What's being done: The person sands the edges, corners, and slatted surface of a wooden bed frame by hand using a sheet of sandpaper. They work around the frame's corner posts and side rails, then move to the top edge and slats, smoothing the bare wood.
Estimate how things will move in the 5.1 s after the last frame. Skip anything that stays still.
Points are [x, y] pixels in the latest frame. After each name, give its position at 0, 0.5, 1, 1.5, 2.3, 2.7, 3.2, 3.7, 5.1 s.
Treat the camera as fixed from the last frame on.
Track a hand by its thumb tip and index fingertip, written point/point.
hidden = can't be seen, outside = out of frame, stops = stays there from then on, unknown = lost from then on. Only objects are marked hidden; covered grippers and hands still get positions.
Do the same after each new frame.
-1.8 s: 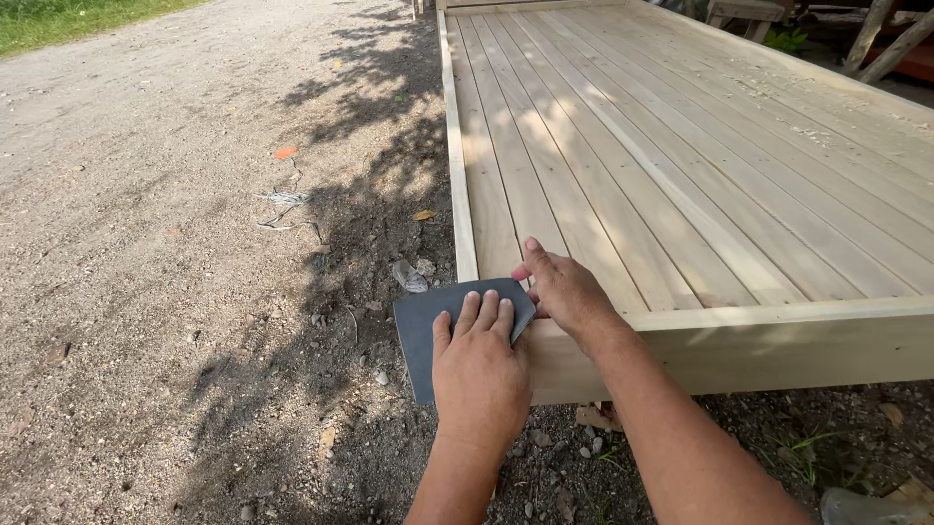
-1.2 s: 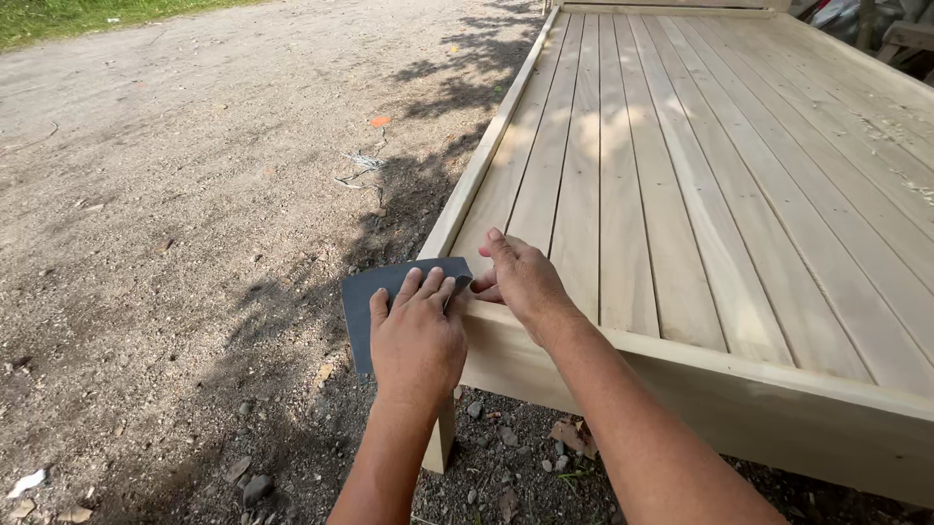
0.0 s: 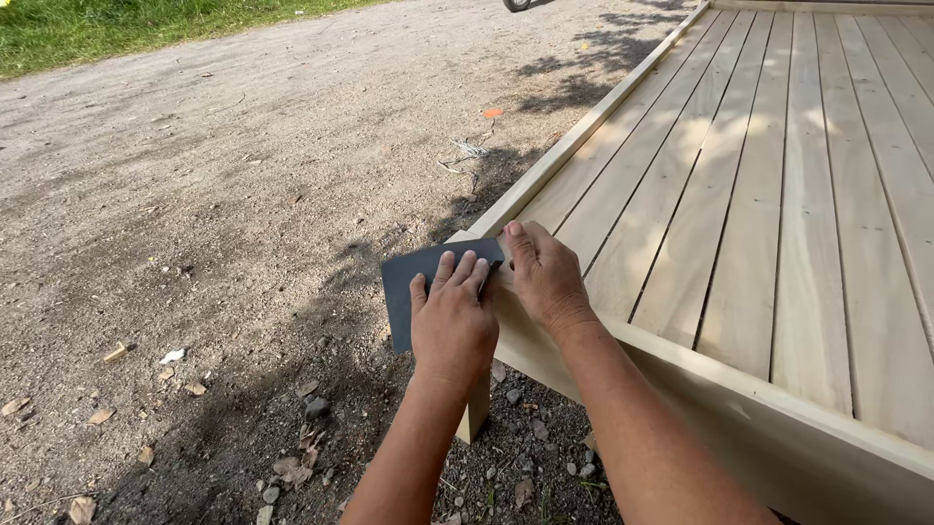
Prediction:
dark gray sandpaper sheet: [423, 280] [425, 271] [430, 263] [450, 264] [456, 338] [459, 339] [461, 298] [444, 262] [461, 289]
left hand: [485, 283]/[481, 255] [484, 279]/[480, 258] [490, 265]/[485, 244] [474, 284]/[452, 260] [465, 330]/[455, 312] [478, 332]/[455, 312] [495, 313]/[472, 281] [481, 288]/[459, 256] [489, 306]/[470, 287]
right hand: [512, 222]/[513, 251] [531, 228]/[520, 245] [529, 232]/[525, 254] [502, 257]/[519, 271] [516, 253]/[532, 275] [513, 252]/[530, 278] [514, 250]/[529, 273] [520, 226]/[530, 274] [510, 244]/[537, 272]

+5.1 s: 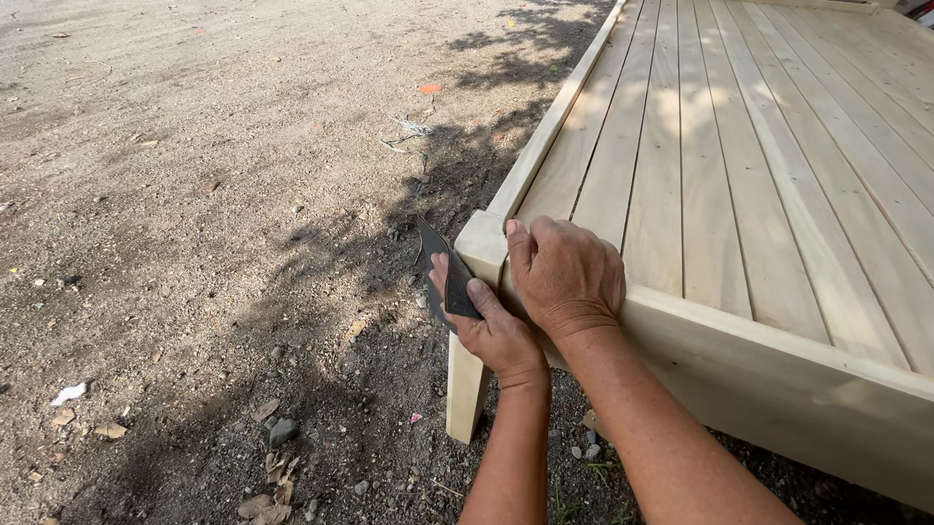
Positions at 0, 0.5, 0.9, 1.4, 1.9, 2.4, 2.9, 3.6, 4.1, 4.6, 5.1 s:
dark gray sandpaper sheet: [445, 277] [449, 315] [447, 332] [436, 362] [441, 336] [440, 349] [445, 333] [449, 269] [450, 325] [461, 362] [467, 338]
left hand: [479, 294]/[454, 274] [476, 322]/[450, 305] [460, 336]/[473, 321] [438, 364]/[461, 366] [447, 339]/[460, 354] [449, 348]/[471, 361] [451, 340]/[467, 347] [453, 278]/[474, 294] [456, 321]/[481, 340] [484, 358]/[457, 347] [496, 346]/[467, 327]
right hand: [511, 223]/[537, 253] [463, 259]/[506, 242] [460, 266]/[494, 227] [462, 270]/[497, 233] [468, 265]/[503, 232] [468, 267]/[502, 234] [469, 269]/[503, 236] [473, 267]/[505, 235] [472, 268]/[506, 235] [480, 258]/[501, 227] [492, 273]/[493, 236]

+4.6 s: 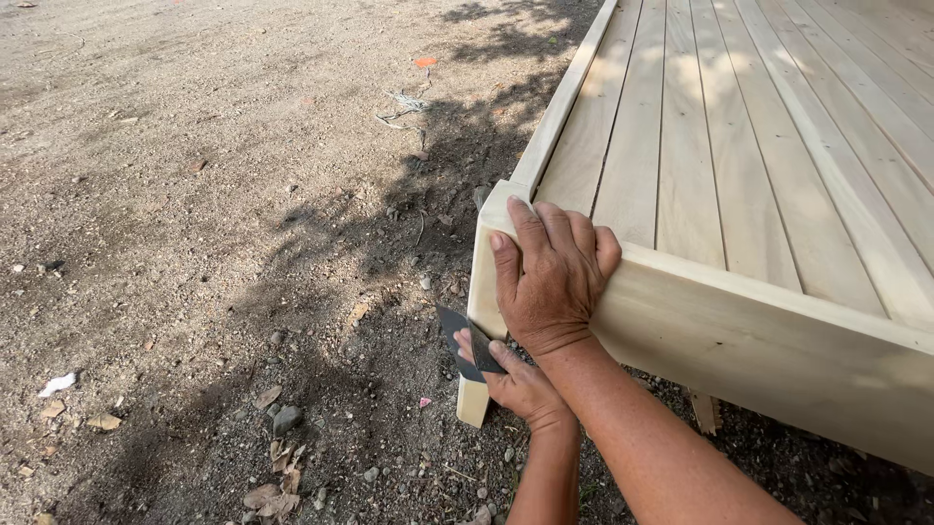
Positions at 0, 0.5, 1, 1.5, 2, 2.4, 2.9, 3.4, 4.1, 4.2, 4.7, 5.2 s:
dark gray sandpaper sheet: [470, 344] [476, 319] [470, 289] [466, 291] [457, 282] [459, 256] [465, 250] [470, 278] [465, 346] [467, 317] [474, 303] [475, 341]
left hand: [494, 340]/[465, 328] [507, 327]/[476, 308] [506, 304]/[474, 281] [504, 305]/[476, 280] [491, 294]/[464, 272] [503, 277]/[473, 250] [507, 268]/[476, 245] [506, 289]/[472, 269] [479, 331]/[451, 329] [495, 308]/[462, 301] [502, 298]/[463, 291] [486, 324]/[458, 320]
right hand: [495, 233]/[516, 200] [507, 250]/[508, 210] [526, 228]/[506, 211] [529, 228]/[505, 213] [531, 229]/[505, 213] [531, 231]/[505, 215] [536, 228]/[514, 213] [545, 231]/[516, 214] [537, 240]/[520, 207] [527, 257]/[525, 197] [505, 252]/[530, 192] [510, 245]/[538, 193]

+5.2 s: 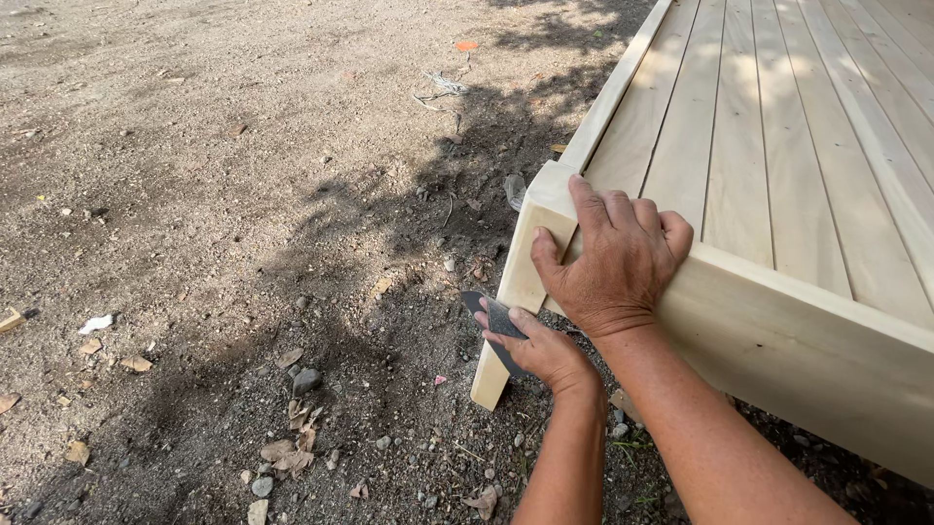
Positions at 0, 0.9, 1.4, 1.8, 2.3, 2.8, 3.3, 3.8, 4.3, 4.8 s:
dark gray sandpaper sheet: [496, 327] [478, 374] [477, 343] [510, 255] [570, 234] [650, 257] [684, 283] [711, 230] [610, 303] [635, 291]
left hand: [509, 311]/[480, 304] [477, 357]/[486, 357] [484, 329]/[485, 331] [555, 274]/[532, 234] [550, 235]/[558, 216] [621, 228]/[620, 218] [624, 207]/[617, 178] [567, 190]/[578, 173] [604, 209]/[608, 210] [639, 203]/[616, 238]
right hand: [545, 232]/[579, 182] [518, 249]/[567, 198] [523, 247]/[569, 193] [596, 250]/[586, 214] [665, 259]/[702, 210] [684, 267]/[750, 222] [722, 279]/[697, 266] [713, 289]/[723, 250] [581, 319]/[597, 299] [606, 282]/[621, 272]

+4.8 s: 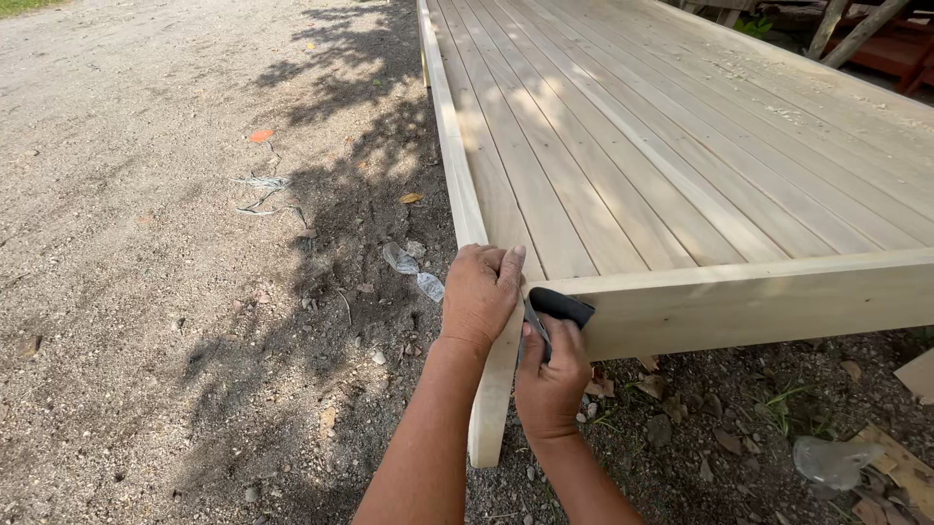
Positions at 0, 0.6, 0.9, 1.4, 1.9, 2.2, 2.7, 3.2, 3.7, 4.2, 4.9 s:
dark gray sandpaper sheet: [555, 314] [548, 351] [549, 336] [546, 337] [548, 342] [552, 329] [553, 314] [554, 301] [557, 297] [556, 294] [550, 321]
left hand: [519, 245]/[514, 276] [512, 247]/[514, 278] [511, 244]/[515, 278] [507, 242]/[513, 274] [510, 247]/[514, 272] [510, 255]/[516, 277] [505, 252]/[513, 273] stops
right hand: [531, 318]/[537, 304] [526, 351]/[530, 343] [529, 340]/[534, 334] [523, 347]/[530, 342] [524, 350]/[527, 345] [530, 338]/[535, 332] [531, 324]/[535, 320] [532, 318]/[536, 310] [536, 317]/[540, 300] [539, 311]/[547, 302] [527, 332]/[530, 327]

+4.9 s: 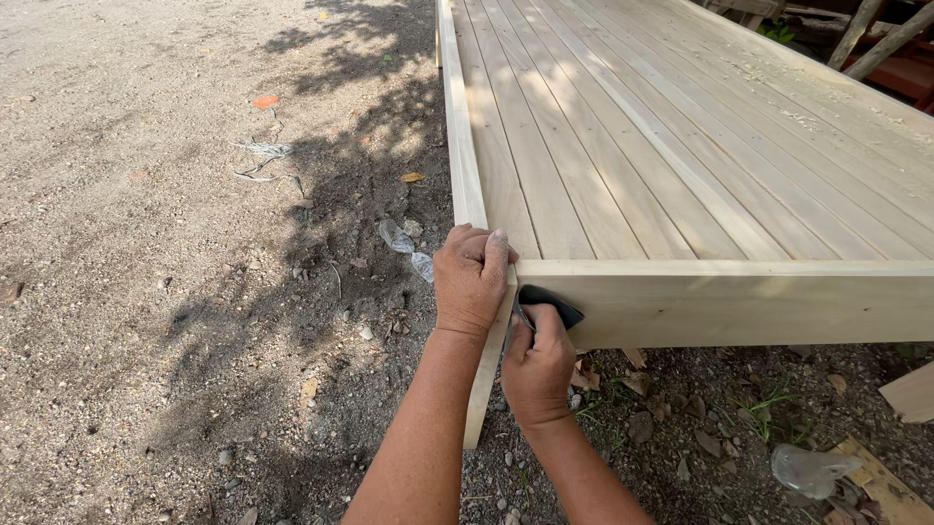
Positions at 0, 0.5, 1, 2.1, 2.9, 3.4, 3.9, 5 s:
dark gray sandpaper sheet: [543, 308] [550, 301] [544, 296] [545, 324] [540, 322] [559, 297] [535, 333] [497, 396]
right hand: [518, 317]/[522, 312] [525, 312]/[529, 308] [522, 319]/[527, 315] [527, 339]/[535, 326] [514, 332]/[518, 329] [542, 309]/[551, 298] [514, 344]/[514, 338] [507, 349]/[519, 353]

